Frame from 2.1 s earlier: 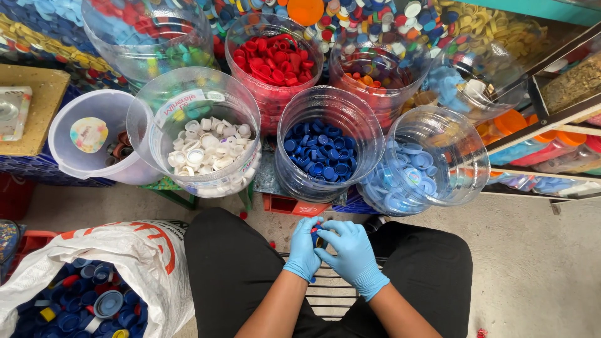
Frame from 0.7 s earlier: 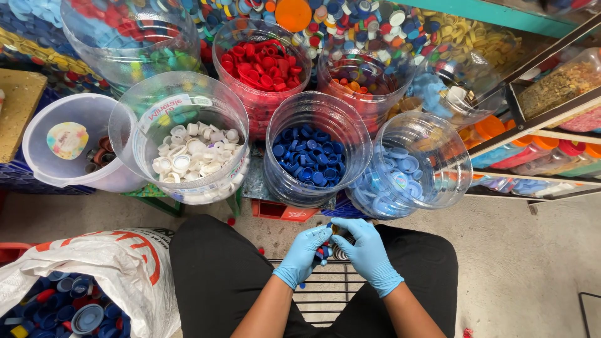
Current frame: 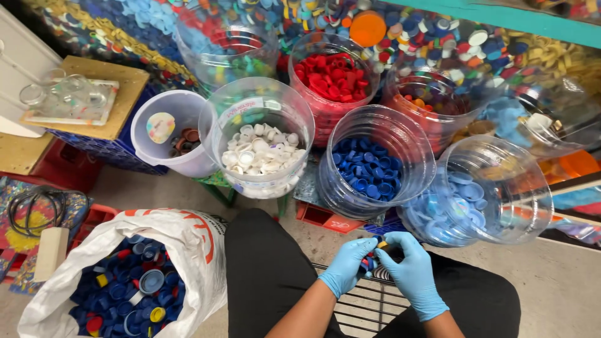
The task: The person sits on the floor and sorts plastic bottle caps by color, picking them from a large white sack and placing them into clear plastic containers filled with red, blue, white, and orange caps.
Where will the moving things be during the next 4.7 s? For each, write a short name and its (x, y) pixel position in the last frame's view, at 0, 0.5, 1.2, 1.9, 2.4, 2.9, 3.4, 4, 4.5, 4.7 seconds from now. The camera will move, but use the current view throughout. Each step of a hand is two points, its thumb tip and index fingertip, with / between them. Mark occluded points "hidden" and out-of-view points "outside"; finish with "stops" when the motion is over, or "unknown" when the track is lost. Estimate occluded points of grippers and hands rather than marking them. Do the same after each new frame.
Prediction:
yellow bottle cap: (381, 244) (390, 232) (414, 232) outside hidden hidden hidden hidden hidden hidden
dark blue bottle cap: hidden hidden (374, 240) (372, 238) (372, 238) (373, 238) (422, 226) hidden hidden hidden
left hand: (376, 239)/(381, 243) (373, 235)/(379, 240) (373, 237)/(380, 241) (372, 237)/(381, 240) (371, 234)/(381, 240) (372, 235)/(382, 238) (364, 231)/(379, 240) (360, 227)/(381, 231) (372, 237)/(388, 235) (373, 234)/(381, 247)
right hand: (380, 250)/(384, 240) (390, 239)/(395, 224) (409, 238)/(420, 224) outside outside (433, 217)/(428, 199) (406, 222)/(414, 208) (380, 235)/(377, 217) (376, 262)/(367, 243) (380, 246)/(375, 233)

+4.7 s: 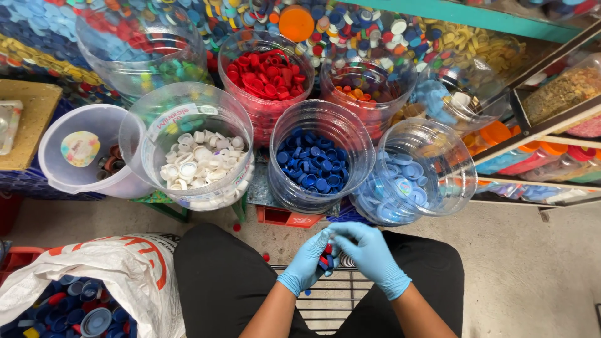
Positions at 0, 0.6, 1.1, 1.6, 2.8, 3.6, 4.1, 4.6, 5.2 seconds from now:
first handful of mixed bottle caps: (325, 260) (322, 256) (318, 255) (313, 255) (307, 250) (315, 250) stops
red bottle cap: hidden hidden hidden hidden hidden (315, 244) (316, 243) (315, 244) (350, 130)
left hand: (328, 226)/(337, 237) (317, 224)/(333, 232) (310, 221)/(328, 236) (303, 223)/(324, 226) (290, 219)/(315, 222) (315, 226)/(322, 226) (313, 224)/(329, 228) (307, 221)/(322, 234) (317, 227)/(331, 229)
right hand: (334, 237)/(328, 225) (276, 148)/(269, 116) (316, 241)/(314, 227) (370, 149)/(362, 151) (311, 259)/(301, 240) (323, 251)/(318, 231) (340, 202)/(348, 178) (321, 253)/(309, 236) (359, 125)/(345, 122)

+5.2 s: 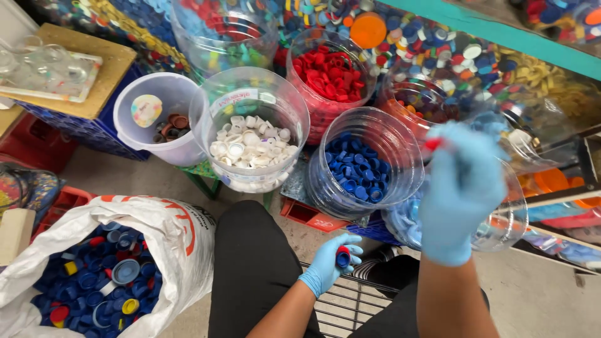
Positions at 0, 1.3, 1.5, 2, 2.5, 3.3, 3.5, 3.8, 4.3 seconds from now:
first handful of mixed bottle caps: (343, 257) (346, 246) (348, 242) (358, 238) hidden hidden hidden hidden hidden
dark blue bottle cap: (343, 260) (373, 218) (401, 182) hidden hidden hidden hidden hidden hidden
red bottle cap: hidden (346, 245) (348, 242) (357, 237) (357, 198) hidden hidden hidden hidden
red bottle cap: hidden hidden hidden hidden (347, 239) (358, 235) (359, 232) (362, 224) hidden
left hand: (349, 233)/(361, 238) (348, 236)/(355, 228) (347, 244)/(355, 226) (356, 237)/(360, 225) (350, 244)/(358, 226) (354, 231)/(360, 232) (359, 234)/(366, 239) (340, 225)/(356, 230) (342, 227)/(356, 232)
right hand: (443, 141)/(431, 136) (368, 224)/(368, 206) (392, 191)/(410, 169) (356, 248)/(354, 223) (353, 206)/(351, 183) (358, 243)/(354, 230) (360, 245)/(362, 237) (365, 219)/(360, 216) (500, 60)/(519, 16)

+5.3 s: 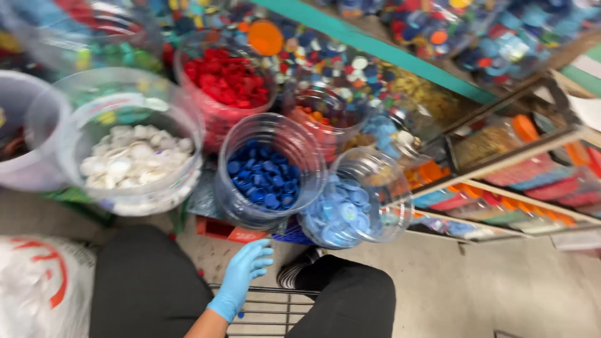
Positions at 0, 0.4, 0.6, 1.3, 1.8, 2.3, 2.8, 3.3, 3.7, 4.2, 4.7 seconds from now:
second handful of mixed bottle caps: hidden hidden hidden hidden hidden outside outside (192, 275) (261, 271) (255, 272) (258, 276)
dark blue bottle cap: hidden hidden hidden hidden hidden hidden hidden hidden (279, 277) (318, 227) hidden
left hand: (257, 247)/(268, 243) (136, 277)/(148, 259) outside (14, 290)/outside outside outside outside (210, 286)/(202, 281) (273, 285)/(268, 279) (272, 279)/(256, 282) (276, 286)/(263, 282)

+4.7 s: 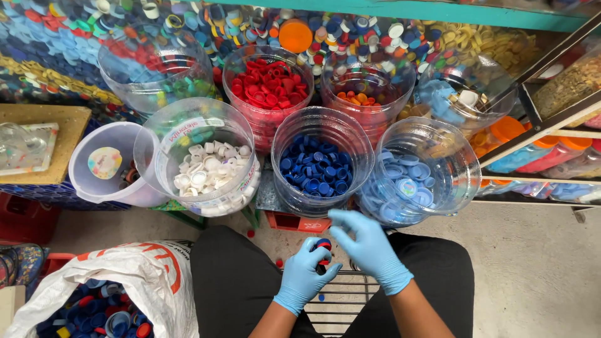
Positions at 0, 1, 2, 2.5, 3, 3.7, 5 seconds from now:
dark blue bottle cap: hidden hidden (330, 245) (353, 201) hidden hidden hidden
right hand: (333, 228)/(329, 212) (336, 245)/(329, 236) (335, 246)/(327, 239) (352, 209)/(353, 188) (359, 176)/(364, 156) (336, 241)/(333, 242) (327, 270)/(325, 258)

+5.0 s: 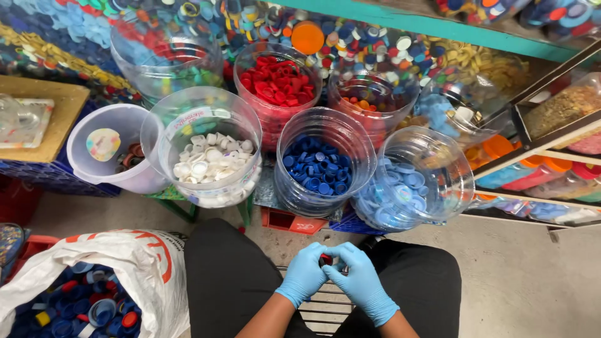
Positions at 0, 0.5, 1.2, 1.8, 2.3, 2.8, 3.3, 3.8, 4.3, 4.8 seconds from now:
second handful of mixed bottle caps: (325, 260) hidden hidden (320, 272) (322, 269) (322, 269) hidden hidden hidden hidden
black bottle cap: (324, 262) (322, 263) (322, 266) (334, 262) (339, 254) (322, 238) (296, 232) (257, 204) (114, 107) hidden
left hand: (327, 265)/(325, 265) (327, 266)/(327, 267) (325, 271)/(323, 270) (332, 276)/(317, 278) (335, 270)/(319, 278) (332, 270)/(319, 278) (330, 266)/(326, 274) (330, 261)/(323, 269) (325, 263)/(320, 270) (321, 248)/(312, 258)
right hand: (324, 268)/(323, 256) (329, 265)/(322, 258) (323, 270)/(319, 261) (328, 266)/(325, 259) (339, 260)/(332, 245) (325, 245)/(317, 227) (306, 236)/(298, 227) (262, 209)/(253, 197) (119, 115)/(111, 85) (184, 99)/(165, 71)

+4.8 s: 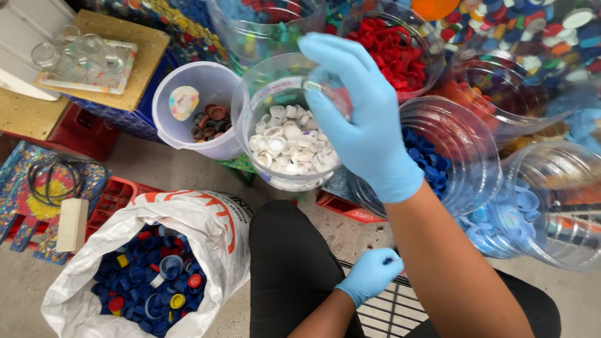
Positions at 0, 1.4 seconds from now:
left hand: (401, 262)/(389, 270) (389, 240)/(398, 263)
right hand: (316, 84)/(306, 44) (458, 183)/(469, 154)

